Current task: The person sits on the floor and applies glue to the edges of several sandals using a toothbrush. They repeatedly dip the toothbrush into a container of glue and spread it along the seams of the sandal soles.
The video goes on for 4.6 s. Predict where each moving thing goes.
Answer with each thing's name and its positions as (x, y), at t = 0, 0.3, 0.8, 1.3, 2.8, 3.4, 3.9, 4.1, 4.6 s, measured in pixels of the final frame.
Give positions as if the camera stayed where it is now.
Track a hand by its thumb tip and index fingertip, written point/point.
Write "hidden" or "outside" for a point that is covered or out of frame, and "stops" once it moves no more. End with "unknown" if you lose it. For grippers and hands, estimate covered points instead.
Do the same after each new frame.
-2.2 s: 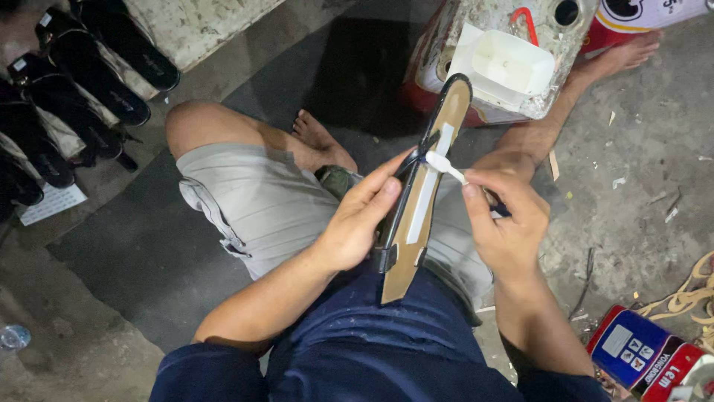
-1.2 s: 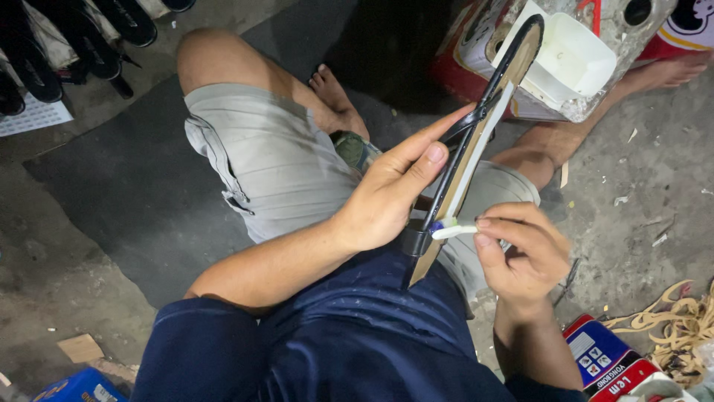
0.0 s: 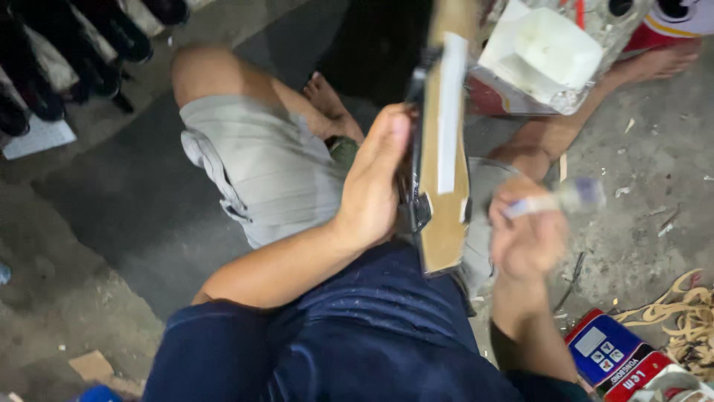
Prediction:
white and blue toothbrush: (547, 202) (559, 135) (639, 98) (609, 11) (431, 178) (446, 169) (461, 182) (439, 186) (485, 215)
black strappy sandal with tan underside: (444, 128) (410, 113) (427, 164) (461, 159) outside stops
black strappy sandal with tan underside: (165, 8) (165, 8) (165, 8) (165, 8) (165, 8) (165, 8) outside hidden (398, 188)
left hand: (397, 118)/(424, 120) (406, 163)/(407, 102) (442, 197)/(450, 155) (427, 104)/(454, 60) outside (291, 16)/outside (183, 14)/outside (233, 54)/(220, 14) (316, 152)/(365, 89)
right hand: (531, 201)/(511, 188) (516, 167)/(488, 134) (576, 169)/(576, 106) (554, 75)/(537, 68) (409, 184)/(423, 183) (421, 172)/(437, 173) (429, 182)/(446, 186) (406, 187)/(424, 186) (443, 248)/(466, 238)

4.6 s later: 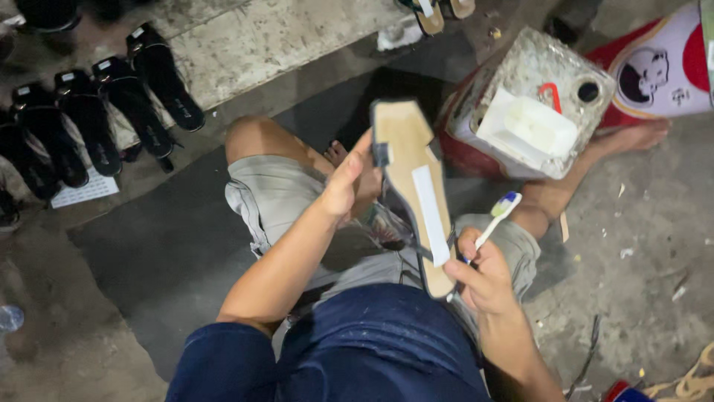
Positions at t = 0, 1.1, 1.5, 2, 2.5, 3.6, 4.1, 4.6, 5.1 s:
white and blue toothbrush: (484, 236) (572, 199) (476, 234) (492, 230) (485, 241) (502, 245) (494, 253) (494, 253) (499, 269)
black strappy sandal with tan underside: (415, 195) (451, 187) (473, 187) (469, 189) (477, 197) (488, 230) (480, 228) (471, 256) (466, 269)
left hand: (353, 161)/(391, 123) (435, 228)/(414, 162) (450, 247)/(447, 207) (451, 249)/(452, 213) (446, 257)/(450, 230) (448, 280)/(461, 212) (456, 284)/(461, 189) (447, 292)/(460, 200) (436, 268)/(456, 198)
right hand: (447, 264)/(468, 256) (579, 214)/(578, 200) (476, 244)/(481, 231) (493, 236)/(502, 229) (487, 247)/(495, 237) (502, 249)/(517, 241) (493, 253)/(507, 247) (496, 251)/(508, 246) (503, 269)/(511, 257)

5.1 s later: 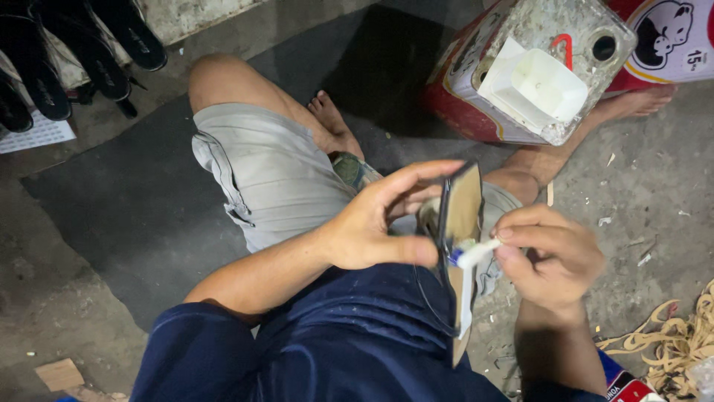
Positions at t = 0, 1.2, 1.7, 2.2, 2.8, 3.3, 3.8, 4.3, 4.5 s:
white and blue toothbrush: (493, 245) (487, 198) (475, 216) (459, 250) (479, 254) (476, 216) (571, 90) (553, 171) (509, 171)
black strappy sandal with tan underside: (460, 255) (431, 242) (429, 242) (428, 240) (420, 162) (451, 124) (407, 138) (451, 144) (478, 165)
left hand: (425, 251)/(449, 168) (422, 194)/(446, 152) (419, 194)/(444, 150) (412, 196)/(437, 158) (367, 122)/(392, 68) (419, 159)/(454, 137) (379, 147)/(413, 154) (407, 153)/(450, 167) (431, 183)/(468, 194)
right hand: (498, 244)/(508, 232) (493, 203)/(503, 195) (478, 217)/(490, 211) (467, 247)/(474, 240) (446, 263)/(444, 239) (446, 223)/(448, 203) (578, 88)/(577, 81) (557, 179)/(560, 166) (517, 179)/(525, 168)

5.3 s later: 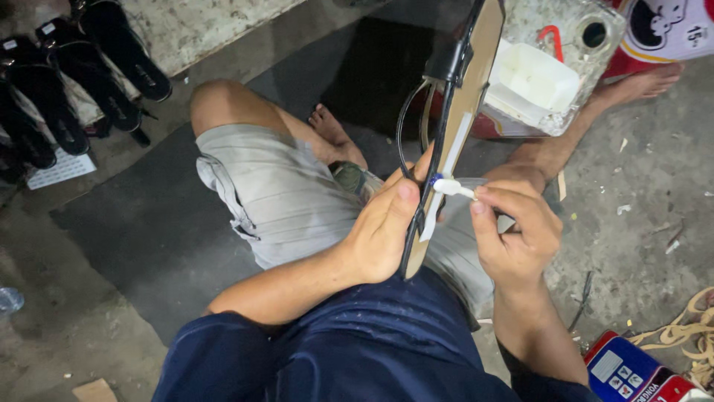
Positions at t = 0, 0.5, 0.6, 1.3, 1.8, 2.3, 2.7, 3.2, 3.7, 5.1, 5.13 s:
white and blue toothbrush: (473, 194) (472, 212) (466, 209) (465, 226) (468, 221) (452, 234) (450, 277) (554, 220) (553, 91) (461, 232) (462, 233)
black strappy sandal with tan underside: (452, 128) (440, 128) (440, 128) (428, 124) (435, 133) (424, 131) (409, 114) (445, 152) (420, 165) (425, 143) (424, 144)
left hand: (409, 187)/(438, 142) (402, 196)/(430, 139) (401, 195)/(426, 138) (397, 183)/(417, 130) (398, 190)/(424, 131) (387, 179)/(414, 126) (377, 134)/(408, 106) (437, 192)/(430, 159) (431, 202)/(405, 152) (418, 187)/(415, 193) (419, 187)/(415, 193)
right hand: (479, 194)/(487, 191) (475, 213)/(484, 207) (469, 210)/(479, 206) (472, 229)/(476, 221) (471, 222)/(479, 216) (456, 234)/(463, 229) (433, 227)/(455, 222) (486, 196)/(507, 191) (550, 90)/(553, 78) (459, 237)/(463, 225) (459, 238)/(464, 225)

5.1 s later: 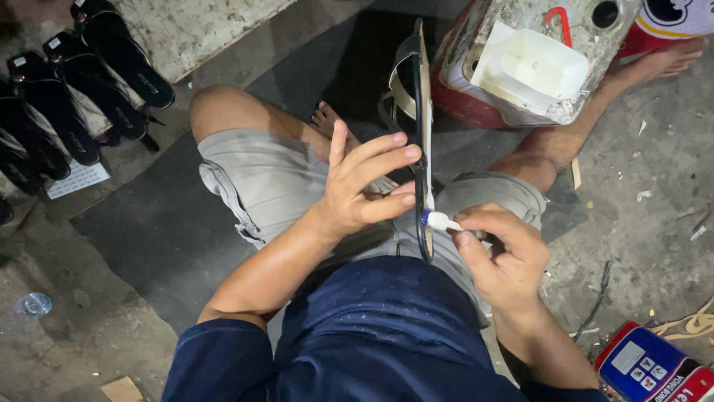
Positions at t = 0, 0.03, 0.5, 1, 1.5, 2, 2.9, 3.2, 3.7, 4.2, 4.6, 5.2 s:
white and blue toothbrush: (463, 229) (464, 230) (472, 234) (483, 203) (490, 206) (499, 207) (498, 174) (480, 168) (485, 182) (460, 202) (450, 244) (462, 251)
black strappy sandal with tan underside: (422, 140) (421, 140) (432, 162) (449, 201) (445, 220) (447, 230) (419, 180) (428, 198) (429, 211) (420, 195) (414, 186) (416, 185)
left hand: (418, 184)/(412, 192) (418, 184)/(412, 191) (428, 199)/(414, 170) (438, 251)/(434, 169) (436, 268)/(437, 165) (433, 270)/(438, 163) (387, 153)/(410, 152) (397, 172)/(415, 171) (402, 182)/(420, 184) (393, 168)/(409, 170) (385, 162)/(402, 164) (396, 170)/(407, 180)
right hand: (460, 234)/(465, 222) (461, 235)/(465, 222) (464, 237)/(472, 228) (480, 206)/(490, 194) (487, 210)/(499, 198) (501, 209)/(512, 199) (500, 182)/(510, 173) (487, 170)/(495, 163) (499, 185)/(502, 176) (466, 204)/(474, 197) (454, 239)/(462, 233) (465, 244)/(473, 240)

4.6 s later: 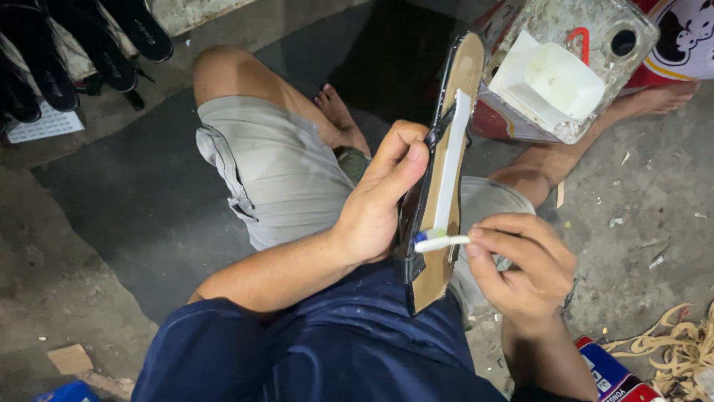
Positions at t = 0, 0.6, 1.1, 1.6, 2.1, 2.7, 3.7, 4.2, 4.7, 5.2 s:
white and blue toothbrush: (466, 240) (479, 248) (474, 258) (471, 250) (468, 255) (587, 152) (529, 60) (479, 168) (470, 179) (458, 178)
black strappy sandal with tan underside: (443, 176) (446, 175) (435, 164) (440, 169) (439, 166) (441, 148) (452, 163) (432, 98) outside outside
left hand: (418, 147)/(432, 152) (429, 158)/(436, 170) (413, 140)/(430, 143) (421, 142)/(431, 153) (417, 140)/(432, 149) (417, 189)/(400, 98) (443, 58)/(475, 79) outside/(430, 21) outside outside
right hand: (471, 236)/(482, 230) (482, 242)/(493, 238) (478, 251)/(485, 246) (481, 246)/(483, 235) (480, 250)/(485, 240) (546, 201)/(520, 159) (509, 78)/(498, 73) (491, 175)/(496, 165) (468, 179)/(471, 175) (459, 180)/(460, 180)

